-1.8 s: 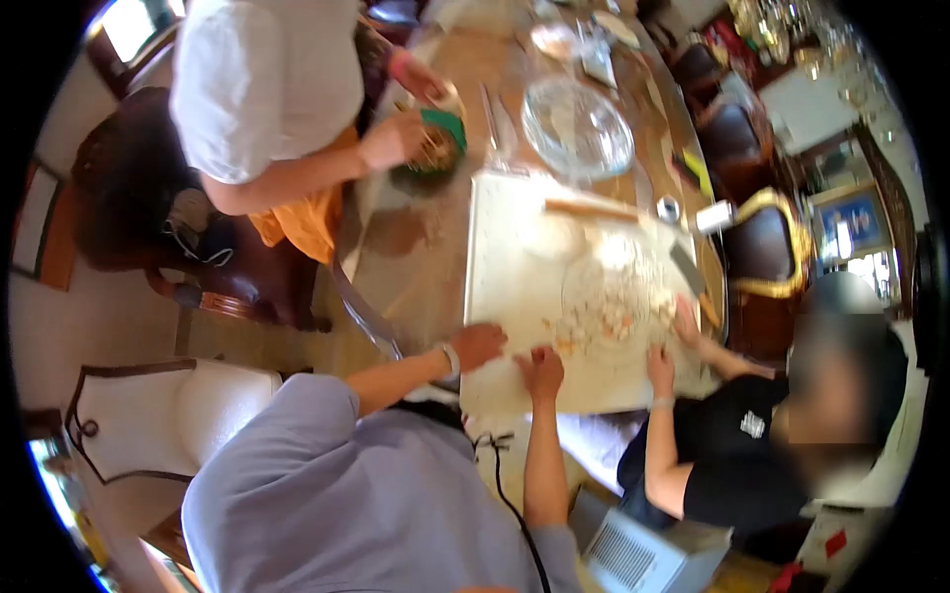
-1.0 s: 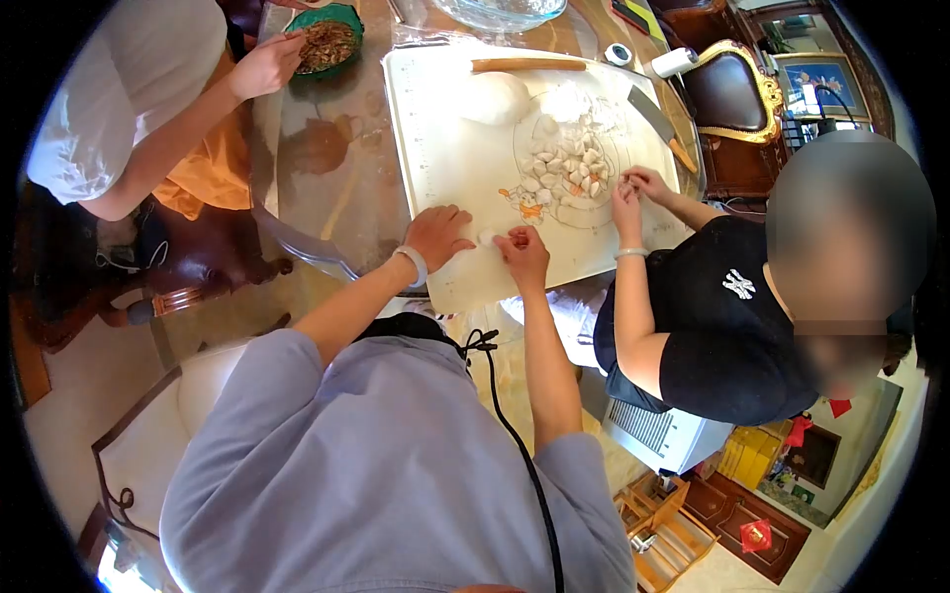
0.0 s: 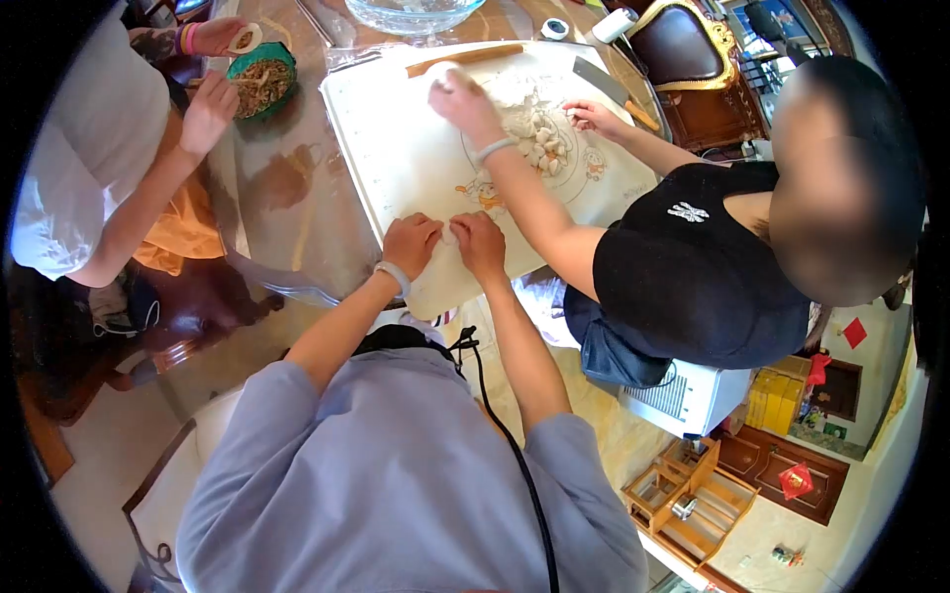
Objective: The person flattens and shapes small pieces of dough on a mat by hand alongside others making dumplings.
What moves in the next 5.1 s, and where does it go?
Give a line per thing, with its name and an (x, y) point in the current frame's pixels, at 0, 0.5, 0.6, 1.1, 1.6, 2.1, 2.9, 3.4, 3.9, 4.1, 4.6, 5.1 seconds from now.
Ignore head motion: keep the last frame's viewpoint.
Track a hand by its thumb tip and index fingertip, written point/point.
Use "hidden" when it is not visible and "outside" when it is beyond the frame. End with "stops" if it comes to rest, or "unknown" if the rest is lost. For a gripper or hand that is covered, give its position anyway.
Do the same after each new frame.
left hand: (439, 234)/(439, 232) (441, 243)/(439, 234) (441, 246)/(439, 236) (440, 247)/(441, 232) (431, 252)/(432, 235) (433, 248)/(432, 231) (423, 251)/(421, 227) (432, 249)/(431, 232) stops
right hand: (456, 225)/(456, 221) (453, 230)/(453, 227) (460, 232)/(457, 223) (455, 250)/(457, 232) (454, 247)/(459, 235) (447, 246)/(446, 228) (457, 232)/(466, 229) (435, 231)/(453, 229) (440, 238)/(455, 232) (441, 233)/(455, 232) (445, 229)/(455, 225) (451, 239)/(454, 231)

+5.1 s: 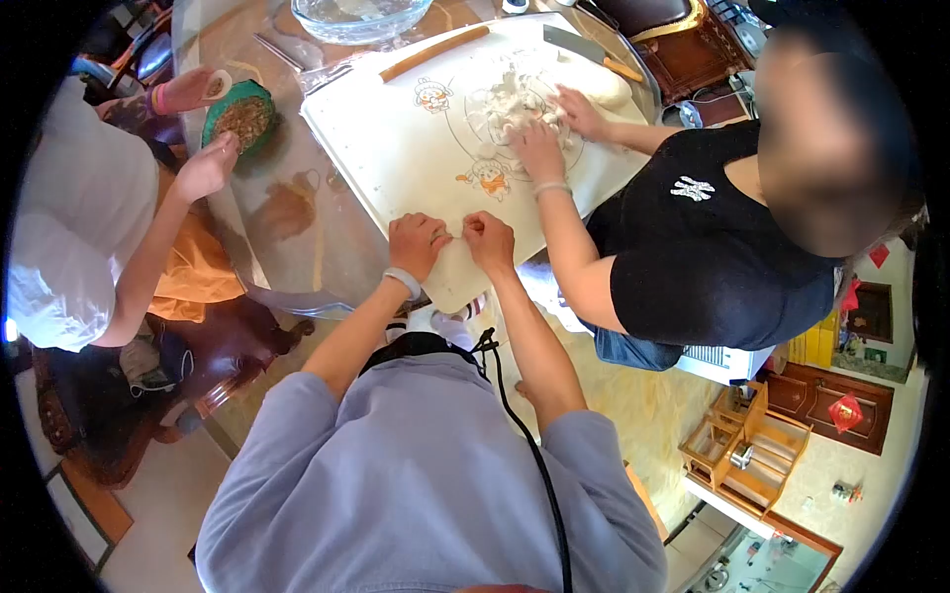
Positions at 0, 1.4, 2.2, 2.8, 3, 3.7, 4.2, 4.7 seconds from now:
small white dough piece: (454, 228) (433, 232) (436, 232) (450, 229) (449, 230) (439, 229) (458, 230) (470, 129)
left hand: (447, 237)/(441, 230) (431, 247)/(425, 227) (435, 243)/(433, 223) (441, 239)/(439, 231) (440, 238)/(437, 231) (428, 241)/(424, 223) (388, 218)/(374, 196) (398, 216)/(379, 193)
right hand: (465, 231)/(466, 222) (444, 239)/(437, 221) (447, 238)/(440, 220) (457, 240)/(454, 222) (458, 238)/(454, 221) (453, 240)/(449, 218) (454, 227)/(455, 221) (475, 128)/(476, 124)

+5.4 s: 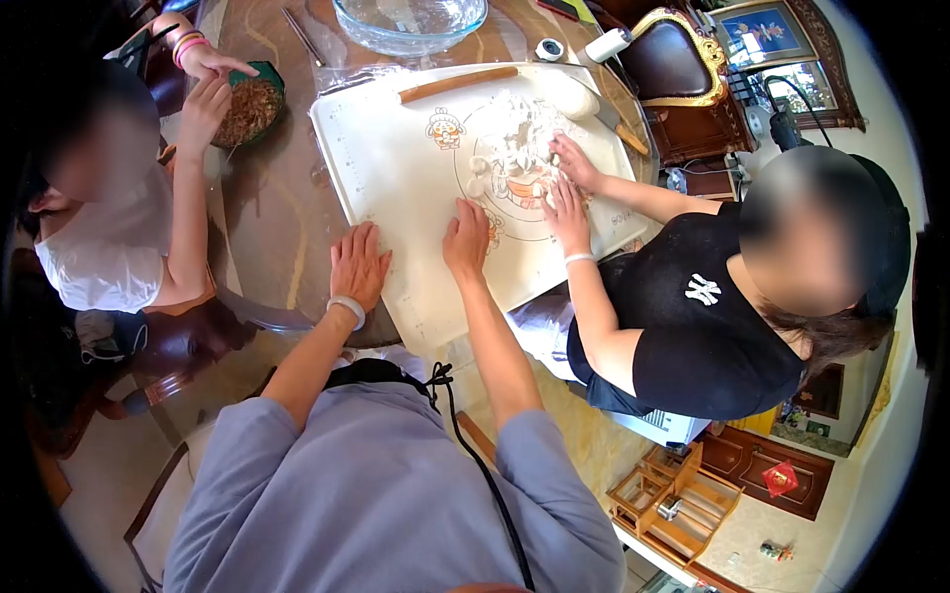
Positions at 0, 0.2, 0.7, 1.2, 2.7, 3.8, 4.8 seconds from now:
small white dough piece: hidden hidden hidden hidden (472, 236) (438, 272) (437, 280)
left hand: (387, 254)/(374, 226) (386, 254)/(374, 225) (384, 254)/(373, 226) (385, 252)/(374, 226) (384, 250)/(373, 224) (428, 273)/(434, 260) (426, 285)/(428, 273)
right hand: (456, 220)/(460, 199) (449, 239)/(452, 218) (473, 238)/(477, 219) (507, 166)/(514, 165) (468, 237)/(478, 233) (448, 274)/(449, 266) (449, 284)/(448, 271)

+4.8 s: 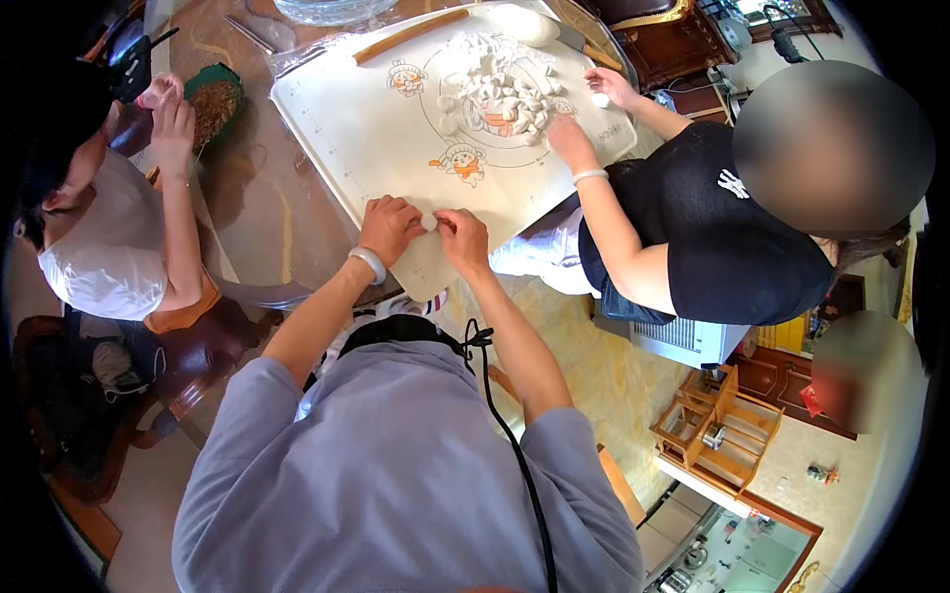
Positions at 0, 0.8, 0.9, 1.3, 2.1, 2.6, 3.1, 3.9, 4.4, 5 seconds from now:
right hand: (442, 224)/(439, 212) (438, 216)/(437, 217) (434, 216)/(435, 217) (434, 221)/(436, 221) (430, 225)/(443, 228) (426, 234)/(441, 229) (427, 224)/(441, 226) (425, 227)/(444, 231) (440, 220)/(446, 220) (446, 234)/(450, 224)

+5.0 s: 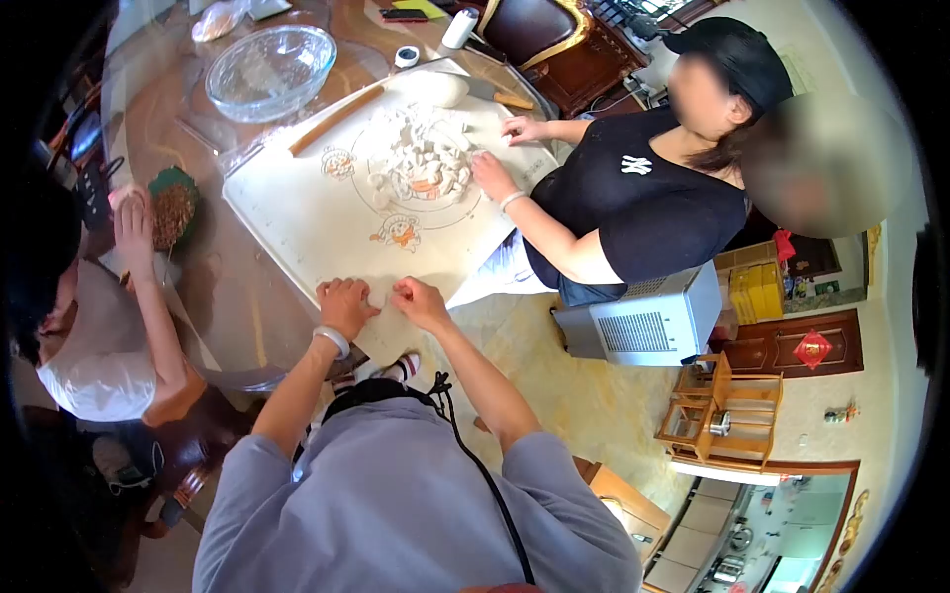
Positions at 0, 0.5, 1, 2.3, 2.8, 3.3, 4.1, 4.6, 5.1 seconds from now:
small white dough piece: (378, 298) (375, 291) (372, 288) (367, 292) (367, 294) (370, 290) (357, 296) stops
left hand: (376, 313)/(366, 297) (374, 302)/(369, 287) (372, 300)/(368, 282) (369, 301)/(364, 288) (365, 304)/(358, 293) (363, 295)/(357, 289) (358, 309)/(347, 298) stops
right hand: (395, 298)/(398, 289) (386, 289)/(381, 281) (384, 290)/(377, 279) (375, 291)/(373, 282) (379, 294)/(373, 286) (383, 292)/(378, 285) (358, 294)/(379, 288) (362, 302)/(377, 287) (368, 297)/(375, 289)

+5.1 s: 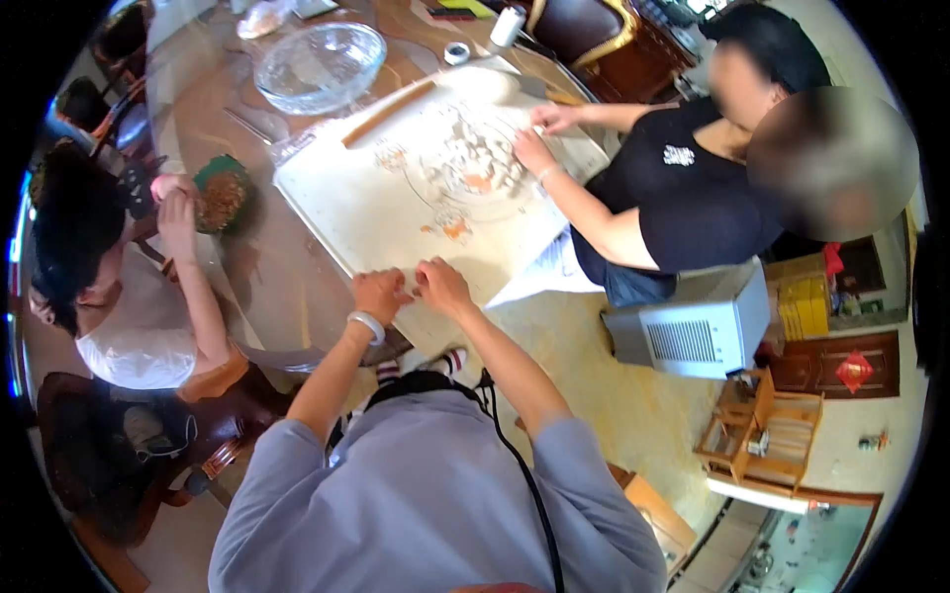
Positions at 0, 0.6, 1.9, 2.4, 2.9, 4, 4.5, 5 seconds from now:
small white dough piece: (410, 280) (408, 277) (401, 280) (414, 279) (413, 278) (420, 210) (392, 189) (392, 189)
left hand: (410, 300)/(401, 287) (412, 294)/(398, 281) (407, 302)/(395, 271) (404, 298)/(397, 276) (410, 288)/(404, 278) (386, 264)/(363, 245) stops
right hand: (417, 287)/(424, 279) (410, 284)/(418, 274) (413, 288)/(410, 276) (434, 274)/(433, 265) (421, 278)/(422, 269) (419, 210)/(418, 207) (469, 187)/(465, 177) (474, 181)/(478, 174)

